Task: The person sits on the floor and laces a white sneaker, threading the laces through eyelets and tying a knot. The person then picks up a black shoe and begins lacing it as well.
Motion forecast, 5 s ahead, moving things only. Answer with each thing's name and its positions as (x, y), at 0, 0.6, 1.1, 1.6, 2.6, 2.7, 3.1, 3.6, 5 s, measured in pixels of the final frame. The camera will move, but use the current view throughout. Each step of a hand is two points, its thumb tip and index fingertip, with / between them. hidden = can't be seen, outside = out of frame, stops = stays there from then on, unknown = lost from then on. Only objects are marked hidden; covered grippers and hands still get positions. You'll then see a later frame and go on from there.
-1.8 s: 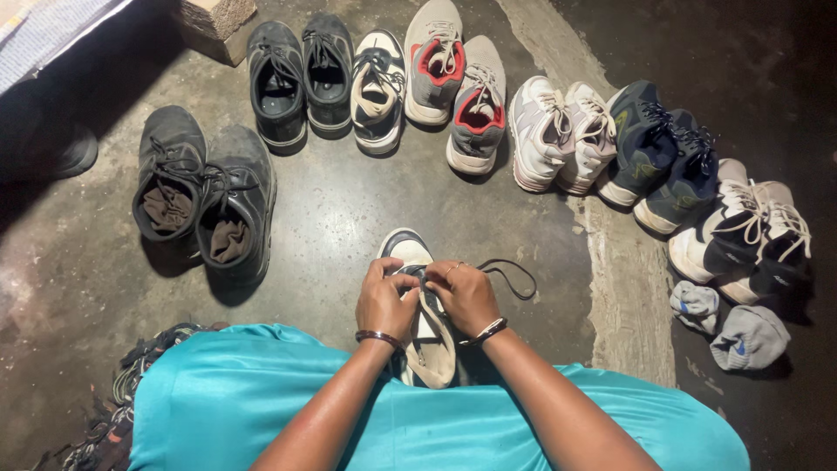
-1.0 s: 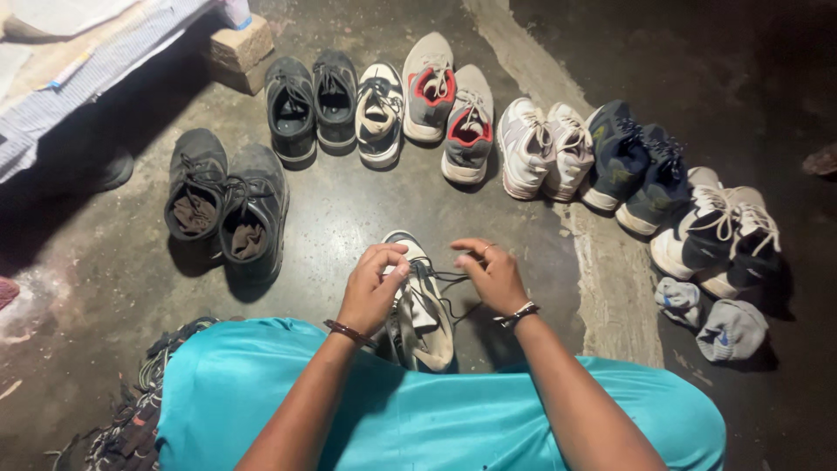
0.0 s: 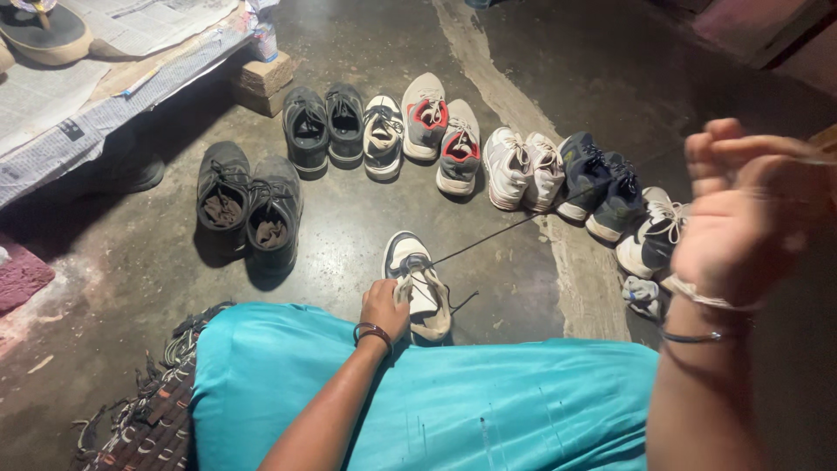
black shoelace: (504, 230) (532, 241) (423, 263) (422, 266) (423, 266) (423, 266) (426, 263) (424, 263) (475, 237)
left hand: (401, 302)/(396, 283) (410, 299)/(399, 286) (411, 298)/(410, 284) (393, 286)/(386, 288) (399, 286)/(393, 284) (398, 286)/(392, 283) (400, 286)/(394, 282) stops
right hand: (754, 164)/(729, 156) (700, 154)/(723, 147) (427, 255)/(424, 253) (417, 270)/(418, 269) (415, 278)/(417, 279) (415, 276)/(416, 275) (413, 274)/(412, 273) (414, 274)/(413, 269) (591, 188)/(591, 192)

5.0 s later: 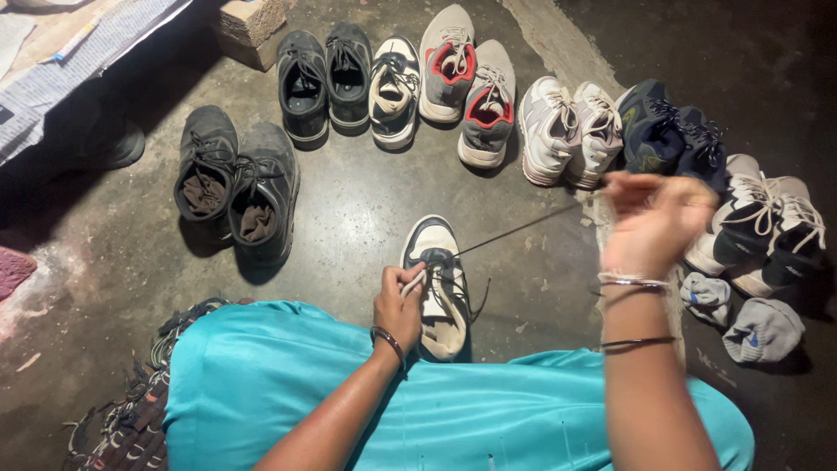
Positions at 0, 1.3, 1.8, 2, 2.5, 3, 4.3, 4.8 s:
black shoelace: (504, 235) (457, 256) (457, 255) (453, 256) (455, 257) (454, 253) (452, 251) (387, 241)
left hand: (415, 283)/(408, 280) (418, 283)/(413, 276) (415, 281)/(409, 275) (411, 279)/(412, 268) (433, 280)/(429, 273) (442, 282)/(440, 273) (439, 276)/(436, 269) (314, 214)/(309, 216)
right hand: (673, 179)/(671, 184) (442, 270)/(446, 265) (475, 246)/(480, 247) (476, 250)/(478, 249) (467, 257)/(461, 252) (459, 273)/(454, 266) (447, 272)/(442, 259) (444, 284)/(452, 244)

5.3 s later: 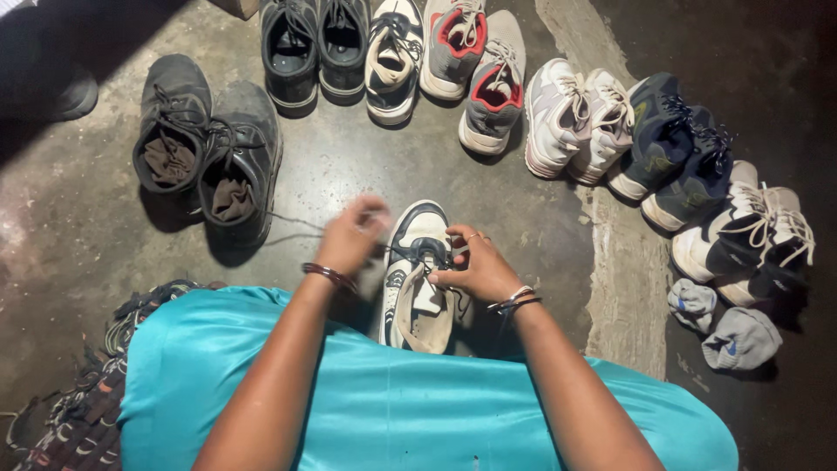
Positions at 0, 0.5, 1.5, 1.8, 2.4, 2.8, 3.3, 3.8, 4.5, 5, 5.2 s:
black shoelace: (379, 243) (396, 232) (433, 241) (512, 233) (542, 261) (468, 282) (432, 262) (437, 254) (489, 265) (439, 255) (432, 258)
left hand: (374, 225)/(369, 208) (372, 210)/(374, 214) (429, 238)/(416, 230) (413, 245)/(391, 225) (390, 302)/(392, 286) (391, 307)/(398, 288) (403, 288)/(398, 277) (391, 281)/(404, 265) (395, 280)/(416, 259) (405, 264)/(400, 256) (394, 260)/(393, 247)
right hand: (433, 284)/(449, 232) (438, 297)/(441, 239) (464, 263)/(452, 211) (698, 181)/(681, 169) (770, 226)/(794, 215) (525, 225)/(521, 216) (439, 280)/(451, 262) (449, 276)/(456, 256) (568, 204)/(575, 191) (453, 245)/(455, 241) (432, 261)/(434, 251)

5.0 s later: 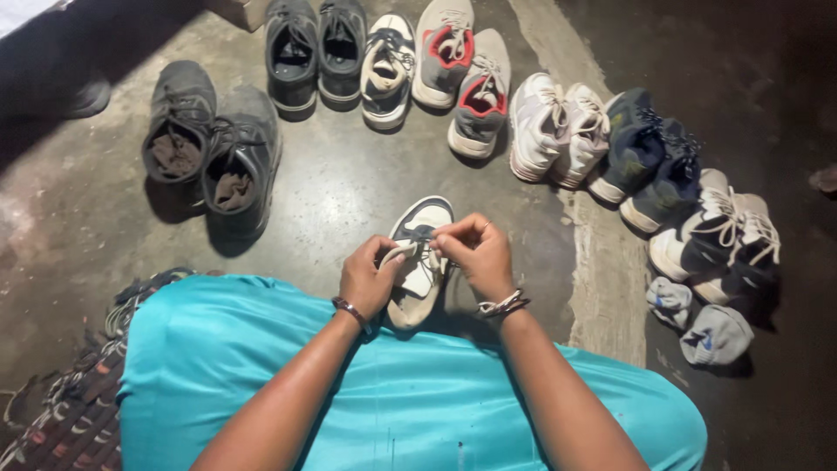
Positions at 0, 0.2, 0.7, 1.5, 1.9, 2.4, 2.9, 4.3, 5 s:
black shoelace: (432, 246) (425, 250) (421, 247) (422, 246) (426, 250) (427, 249) (438, 246) (483, 227) (436, 249)
left hand: (400, 256)/(395, 248) (389, 252)/(389, 240) (394, 259)/(402, 250) (402, 261)/(407, 251) (409, 263)/(409, 252) (405, 260)/(405, 252) (413, 263)/(416, 250) (403, 263)/(395, 238) (403, 266)/(406, 245)
right hand: (444, 236)/(446, 233) (425, 252)/(427, 243) (426, 249)/(424, 245) (415, 257)/(418, 246) (413, 260)/(418, 241) (418, 260)/(421, 245) (421, 258)/(423, 241) (594, 193)/(587, 197) (453, 239)/(452, 224)

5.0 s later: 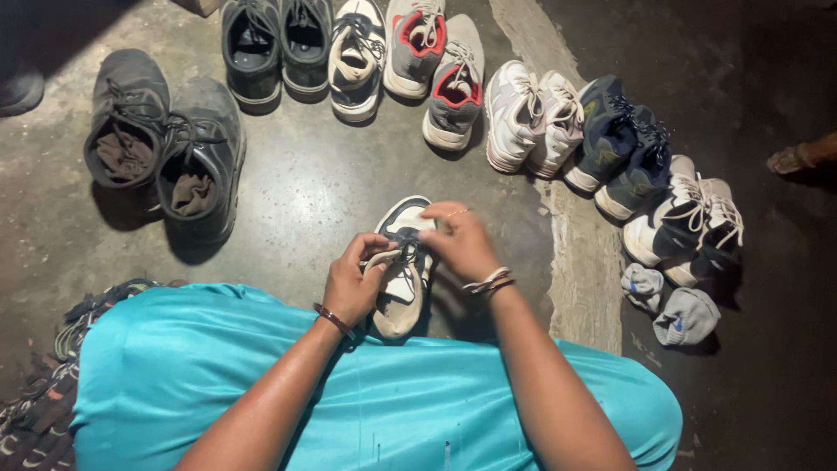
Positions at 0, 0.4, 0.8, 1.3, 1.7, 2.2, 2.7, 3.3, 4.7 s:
white and black sneaker: (403, 267) (404, 266) (404, 265) (397, 262) (374, 247) (367, 247) (370, 246) (376, 247) (383, 250)
black shoelace: (415, 245) (410, 246) (420, 231) (438, 219) (422, 257) (390, 245) (401, 238) (391, 236) (394, 236)
left hand: (381, 264)/(383, 241) (384, 262)/(392, 242) (383, 262)/(384, 239) (373, 254)/(377, 240) (355, 247)/(357, 230) (388, 257)/(379, 239) (374, 253)/(374, 237) (387, 251)/(381, 249) (393, 268)/(391, 250)
right hand: (431, 233)/(430, 218) (410, 252)/(409, 243) (439, 214)/(440, 212) (474, 203)/(479, 202) (470, 208)/(472, 197) (405, 248)/(405, 237) (412, 247)/(410, 229) (406, 247)/(404, 240) (408, 251)/(404, 243)

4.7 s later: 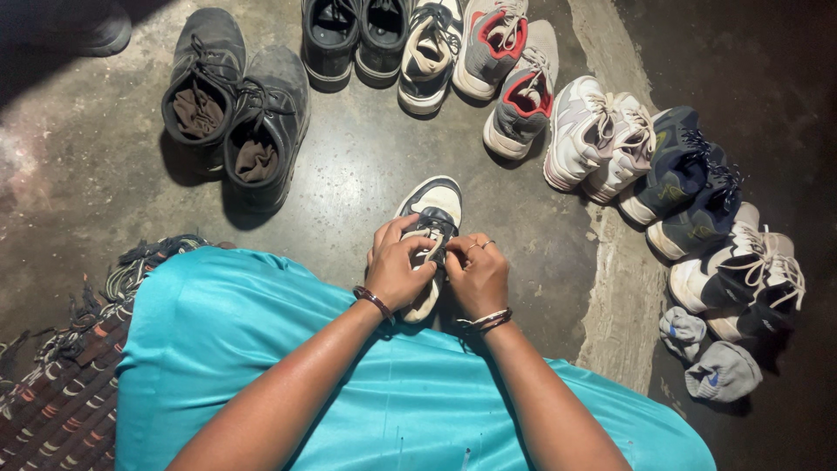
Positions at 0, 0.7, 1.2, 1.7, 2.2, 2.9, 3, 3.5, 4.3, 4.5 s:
black shoelace: (441, 235) (441, 235) (440, 234) (438, 230) (437, 233) (437, 234) (444, 235) (479, 233) (593, 239) (574, 230)
left hand: (433, 267)/(434, 249) (429, 255)/(437, 241) (430, 257)/(433, 247) (431, 257)/(429, 254) (425, 241)/(425, 241) (433, 235)/(424, 219) (445, 255)/(427, 215) (450, 278)/(436, 220) (451, 277)/(437, 219) (450, 277)/(452, 236)
right hand: (451, 253)/(449, 244) (448, 252)/(449, 242) (452, 253)/(449, 245) (445, 252)/(446, 241) (436, 260)/(439, 245) (444, 247)/(441, 237) (455, 237)/(451, 229) (523, 208)/(522, 202) (777, 262)/(778, 257) (712, 245)/(710, 233)

